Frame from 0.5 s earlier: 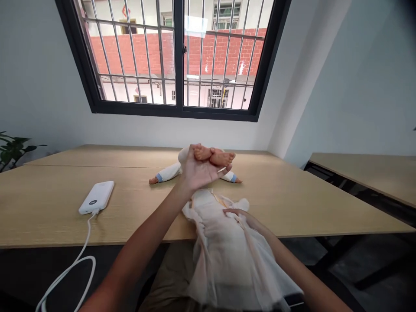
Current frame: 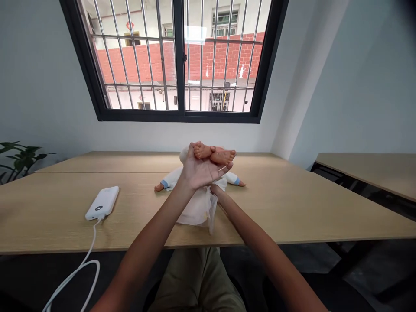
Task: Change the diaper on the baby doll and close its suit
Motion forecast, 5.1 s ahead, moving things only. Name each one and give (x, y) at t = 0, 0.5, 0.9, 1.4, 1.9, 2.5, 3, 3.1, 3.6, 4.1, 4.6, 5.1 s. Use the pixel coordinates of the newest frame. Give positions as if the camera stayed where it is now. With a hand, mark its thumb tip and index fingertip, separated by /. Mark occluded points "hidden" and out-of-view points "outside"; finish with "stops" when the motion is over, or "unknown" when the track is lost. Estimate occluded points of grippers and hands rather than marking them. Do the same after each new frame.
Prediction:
white disposable diaper: hidden (197, 203) (195, 210) (195, 212) (195, 202) (197, 192) (201, 183) (202, 183) (198, 188) stops
left hand: (200, 140)/(211, 151) (185, 216)/(205, 220) (174, 227)/(198, 238) (165, 235)/(178, 237) (165, 228)/(181, 228) (180, 219)/(179, 215) (197, 186)/(198, 183) (197, 183)/(197, 181) (192, 179)/(191, 180) (215, 201)/(219, 186) (216, 209)/(224, 196) (216, 212)/(225, 201)

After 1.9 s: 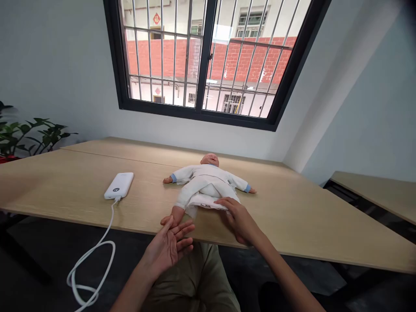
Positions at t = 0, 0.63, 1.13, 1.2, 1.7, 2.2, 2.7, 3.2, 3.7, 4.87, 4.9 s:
white disposable diaper: (207, 198) (211, 189) (215, 182) (215, 182) (209, 186) stops
left hand: (176, 218)/(191, 221) (194, 213)/(192, 208) (211, 184)/(211, 181) (211, 181)/(210, 179) (204, 176)/(203, 177) (226, 201)/(232, 187) (225, 209)/(234, 198) (224, 213)/(234, 203) (226, 212)/(233, 201) (227, 210)/(235, 189) (227, 210)/(235, 189)
right hand: (229, 213)/(214, 203) (229, 188)/(225, 190) (228, 170)/(226, 171) (228, 169)/(227, 170) (219, 172)/(224, 177) (221, 175)/(226, 180) (236, 198)/(241, 199) (234, 187)/(231, 188) (234, 193)/(238, 196) (235, 190)/(234, 184) (235, 190)/(234, 184)

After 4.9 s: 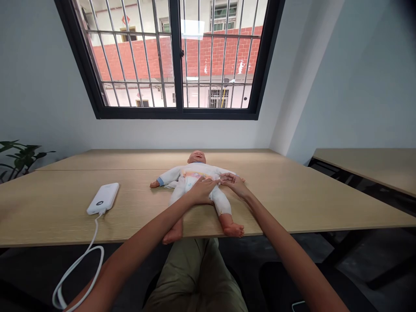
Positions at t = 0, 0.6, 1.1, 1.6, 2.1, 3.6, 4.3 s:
left hand: (216, 203)/(221, 181) (216, 202)/(218, 185) (215, 201)/(216, 183) (216, 202)/(221, 182) (213, 203)/(217, 181) (210, 197)/(219, 187) (208, 198)/(220, 189)
right hand: (221, 183)/(221, 176) (220, 184)/(221, 178) (227, 177)/(228, 176) (222, 180)/(222, 176) (222, 179)/(220, 170) (208, 172)/(207, 168) (205, 177)/(206, 177)

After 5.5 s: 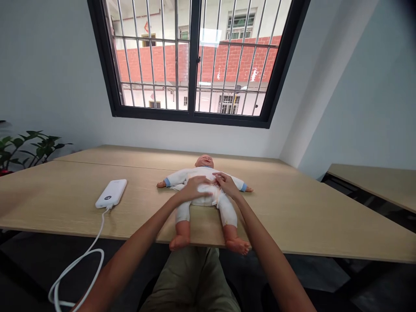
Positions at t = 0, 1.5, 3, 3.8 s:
left hand: (209, 190)/(210, 181) (180, 185)/(181, 175) (194, 186)/(197, 179) (198, 181)/(205, 181)
right hand: (215, 175)/(213, 174) (185, 179)/(184, 177) (204, 179)/(205, 175) (218, 172)/(217, 173)

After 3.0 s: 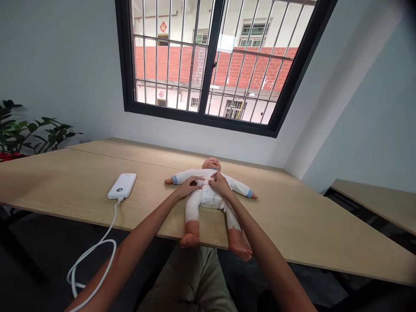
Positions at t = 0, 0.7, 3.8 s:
right hand: (212, 182)/(212, 178) (226, 177)/(225, 177) unknown

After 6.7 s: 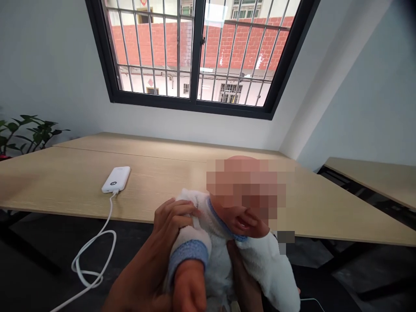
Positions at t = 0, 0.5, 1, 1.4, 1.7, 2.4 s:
baby doll in white suit: (218, 256) (218, 270) (209, 246) (230, 228) (232, 225) (230, 220)
white disposable diaper: hidden hidden (189, 281) (208, 259) (210, 254) (210, 250)
left hand: (200, 285)/(201, 234) (208, 249)/(195, 248) (141, 225)/(169, 203) (169, 244)/(164, 251) (210, 258)/(198, 249) (217, 266)/(222, 268)

